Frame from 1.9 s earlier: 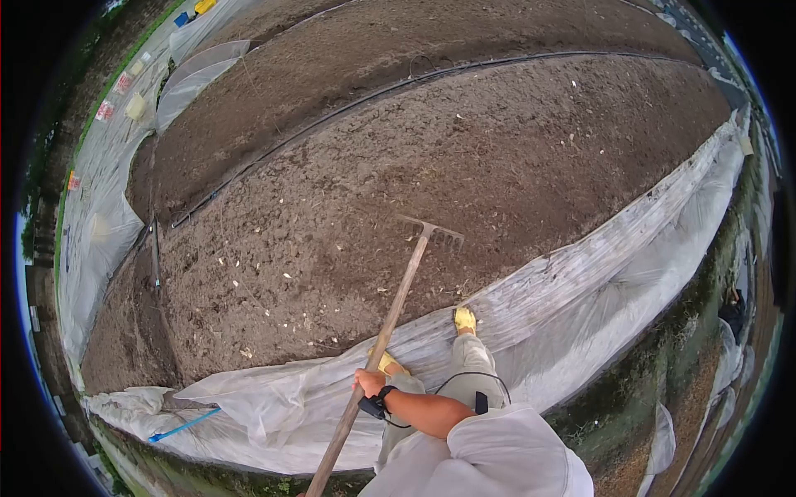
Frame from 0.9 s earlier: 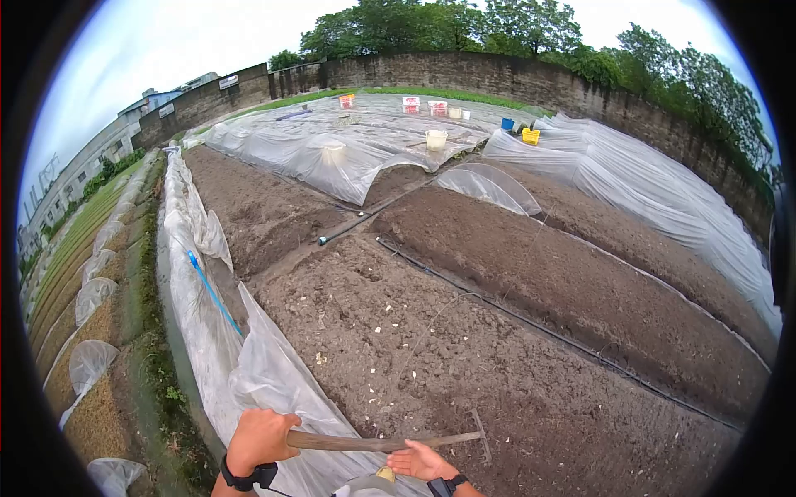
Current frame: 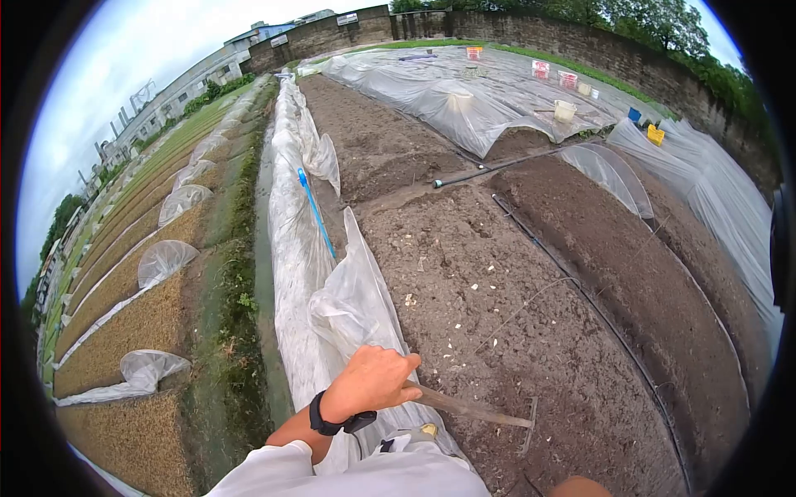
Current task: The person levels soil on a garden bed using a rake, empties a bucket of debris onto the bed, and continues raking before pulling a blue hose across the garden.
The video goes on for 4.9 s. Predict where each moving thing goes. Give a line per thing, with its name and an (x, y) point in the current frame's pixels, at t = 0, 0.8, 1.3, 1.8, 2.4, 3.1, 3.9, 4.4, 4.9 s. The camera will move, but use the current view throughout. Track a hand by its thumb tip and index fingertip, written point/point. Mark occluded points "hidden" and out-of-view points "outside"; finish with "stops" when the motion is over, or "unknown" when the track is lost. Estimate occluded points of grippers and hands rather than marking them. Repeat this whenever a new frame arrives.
wooden-handled rake: (450, 404) (491, 416) (520, 389) (522, 376) (484, 405) (505, 379) (508, 391) (510, 397) (471, 336)
left hand: (413, 394)/(405, 369) (439, 395)/(434, 368) (454, 327)/(448, 304) (477, 298)/(486, 274) (383, 358)/(392, 346) (435, 312)/(446, 299) unknown

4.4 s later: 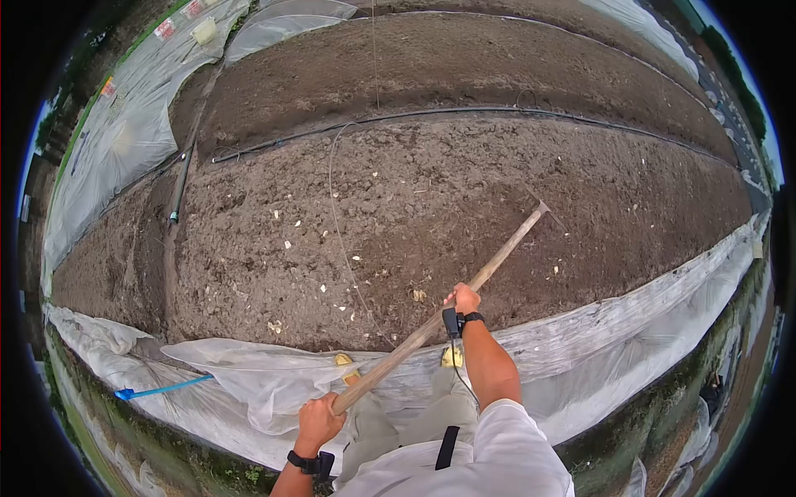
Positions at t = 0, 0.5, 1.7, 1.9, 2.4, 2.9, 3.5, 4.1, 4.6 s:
wooden-handled rake: (448, 313) (341, 334) (343, 380) (334, 401) (279, 401) (244, 361) (233, 375) (195, 379) (295, 334)
left hand: (337, 414)/(331, 408) outside (196, 455)/(193, 447) (192, 450)/(191, 443) (166, 462)/(163, 455) (183, 447)/(180, 443) (164, 470)/(159, 465) (116, 450)/(112, 442) (206, 401)/(203, 397)
right hand: (452, 288)/(452, 292) (309, 352)/(312, 357) (365, 343)/(366, 350) (368, 359)/(368, 363) (314, 364)/(315, 373) (201, 376)/(206, 380) (224, 378)/(224, 381) (194, 376)/(195, 379) (315, 316)/(313, 320)

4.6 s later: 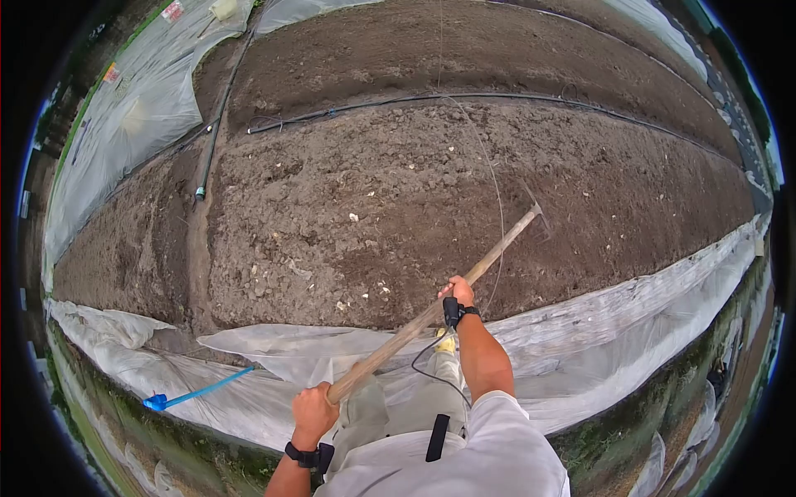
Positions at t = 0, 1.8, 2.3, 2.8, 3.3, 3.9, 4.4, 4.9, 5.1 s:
wooden-handled rake: (445, 302) (333, 363) (366, 333) (257, 382) (289, 359) (253, 391) (270, 381) (157, 401) (157, 390)
left hand: (330, 404)/(323, 399) (224, 488)/(216, 484) (214, 416)/(214, 409) outside outside outside (167, 440)/(167, 431) (133, 475)/(129, 467) (137, 454)/(133, 449)
right hand: (444, 284)/(444, 288) (317, 370)/(316, 373) (374, 317)/(375, 322) (253, 395)/(255, 398) (286, 375)/(288, 377) (253, 392)/(255, 393) (310, 353)/(313, 358) (187, 372)/(189, 375) (187, 345)/(189, 348)

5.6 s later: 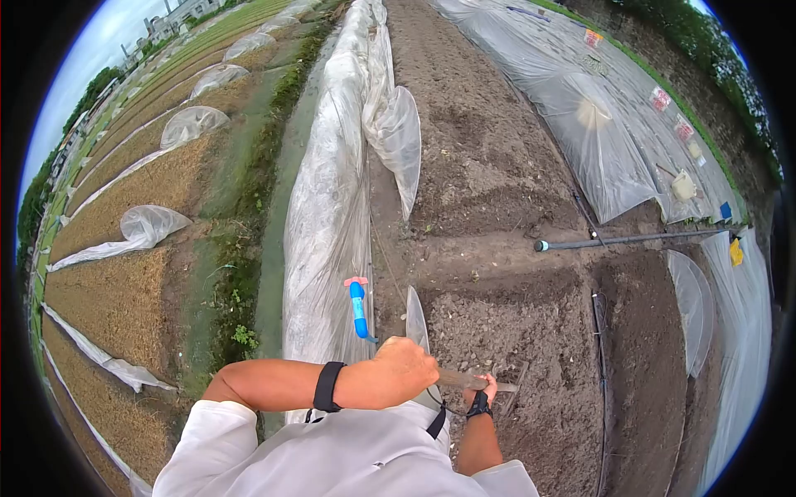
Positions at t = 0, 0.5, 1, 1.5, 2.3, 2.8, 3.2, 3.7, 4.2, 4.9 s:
wooden-handled rake: (463, 380) (465, 331) (462, 280) (478, 244) (497, 222) (475, 247) (503, 204) (528, 165) (501, 222) (502, 207)
left hand: (409, 375)/(411, 371) (408, 280)/(416, 268) (403, 217)/(407, 205) (440, 173)/(441, 173) (490, 140)/(486, 138) (496, 120)/(489, 115) (346, 173)/(327, 180) (378, 201)/(365, 206) (490, 103)/(489, 92) (486, 122)/(490, 122)
right hand: (489, 374)/(487, 380) (494, 352)/(493, 355) (494, 310)/(493, 310) (495, 282)/(493, 284) (510, 266)/(506, 267) (512, 255)/(508, 257) (512, 236)/(511, 241) (506, 211)/(507, 216) (514, 236)/(512, 241) (497, 259)/(501, 261)

